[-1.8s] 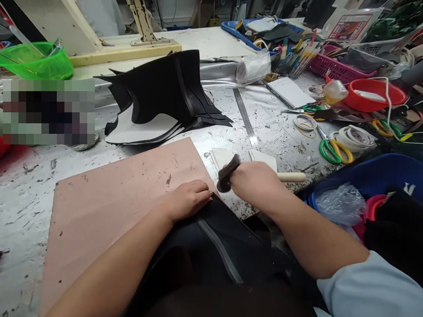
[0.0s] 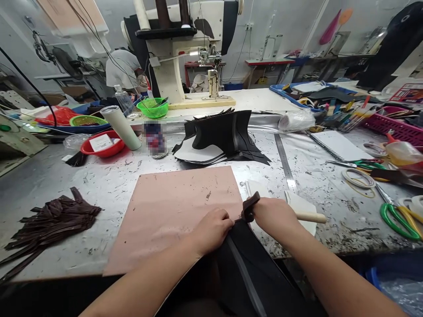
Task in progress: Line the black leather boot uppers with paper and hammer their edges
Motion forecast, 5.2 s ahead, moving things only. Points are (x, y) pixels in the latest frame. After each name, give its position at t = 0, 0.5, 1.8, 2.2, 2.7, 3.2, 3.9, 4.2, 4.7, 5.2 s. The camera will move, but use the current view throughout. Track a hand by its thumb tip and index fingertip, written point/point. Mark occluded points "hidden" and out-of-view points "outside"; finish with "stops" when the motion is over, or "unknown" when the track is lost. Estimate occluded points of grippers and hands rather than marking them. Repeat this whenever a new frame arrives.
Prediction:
hammer with wooden handle: (268, 212) (267, 217) (255, 216) (263, 209) (251, 222) (250, 220) (248, 217) (241, 218) (239, 223) (239, 225)
black leather boot upper: (235, 273) (235, 273) (235, 276) (232, 279) (222, 280) (221, 285) (223, 286) (222, 286) (217, 285) (212, 288)
left hand: (231, 224)/(232, 230) (230, 225)/(232, 229) (224, 222)/(226, 229) (220, 224)/(224, 230) (216, 226)/(219, 231) (211, 231)/(219, 234) (213, 232)/(218, 237) (212, 231)/(215, 238) (206, 237)/(214, 241) (199, 242)/(209, 243)
right hand: (261, 210)/(257, 214) (258, 213)/(253, 213) (246, 211)/(242, 212) (245, 209)/(239, 210) (240, 218)/(236, 220) (242, 218)/(237, 220) (239, 217)/(235, 221) (231, 219)/(230, 225) (231, 223)/(228, 227) (227, 225)/(222, 227)

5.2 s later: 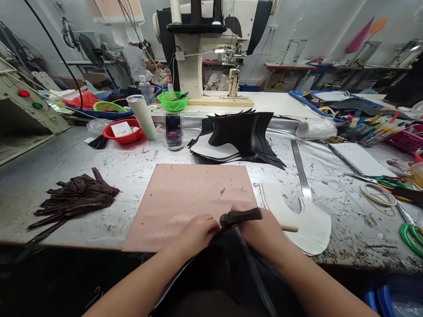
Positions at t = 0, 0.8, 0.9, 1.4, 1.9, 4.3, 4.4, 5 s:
hammer with wooden handle: (254, 220) (248, 221) (238, 224) (237, 224) (231, 227) hidden (262, 231) (248, 219)
black leather boot upper: (225, 275) (218, 276) (211, 278) (209, 277) (205, 280) (220, 275) (221, 279) (223, 278)
left hand: (212, 232)/(222, 234) (204, 238)/(213, 241) (204, 237)/(211, 241) (202, 240)/(204, 244) (195, 235)/(193, 244) (215, 237)/(220, 231) (215, 234)/(219, 230) (213, 229)/(218, 232)
right hand: (241, 218)/(236, 220) (236, 223)/(230, 224) (233, 225)/(227, 225) (228, 226)/(221, 228) (220, 231)/(214, 233) unknown

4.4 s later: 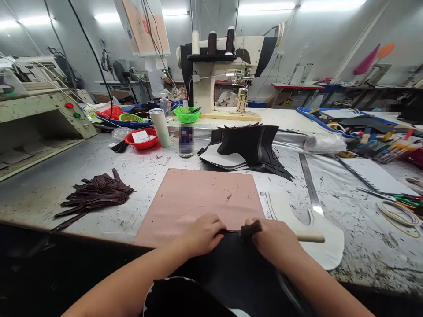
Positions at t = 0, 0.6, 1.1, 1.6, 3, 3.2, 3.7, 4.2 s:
hammer with wooden handle: (268, 233) (254, 221) (254, 222) (249, 218) (236, 226) (237, 223) (227, 221) (219, 220)
black leather boot upper: (225, 277) (227, 275) (219, 273) (218, 273) (214, 273) (216, 278) (213, 278) (211, 277)
left hand: (221, 233)/(225, 230) (219, 227)/(223, 232) (211, 229)/(218, 234) (206, 230)/(212, 236) (200, 237)/(205, 237) (204, 250)/(206, 239) (200, 246)/(204, 245) (199, 247)/(202, 249)
right hand: (258, 230)/(251, 234) (247, 220)/(242, 222) (243, 221)/(237, 222) (237, 219)/(230, 220) (228, 223)/(224, 228) (228, 222)/(224, 226) (220, 220)/(216, 223) (212, 218)/(209, 221)

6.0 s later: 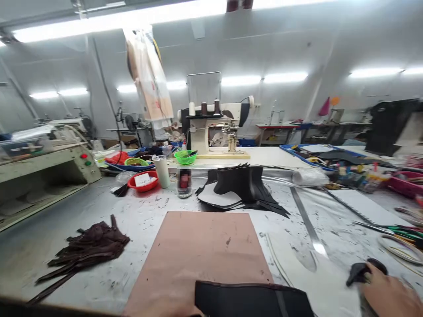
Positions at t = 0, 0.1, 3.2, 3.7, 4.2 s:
stack of leather boot uppers: (238, 188) (238, 188) hidden (144, 197) hidden

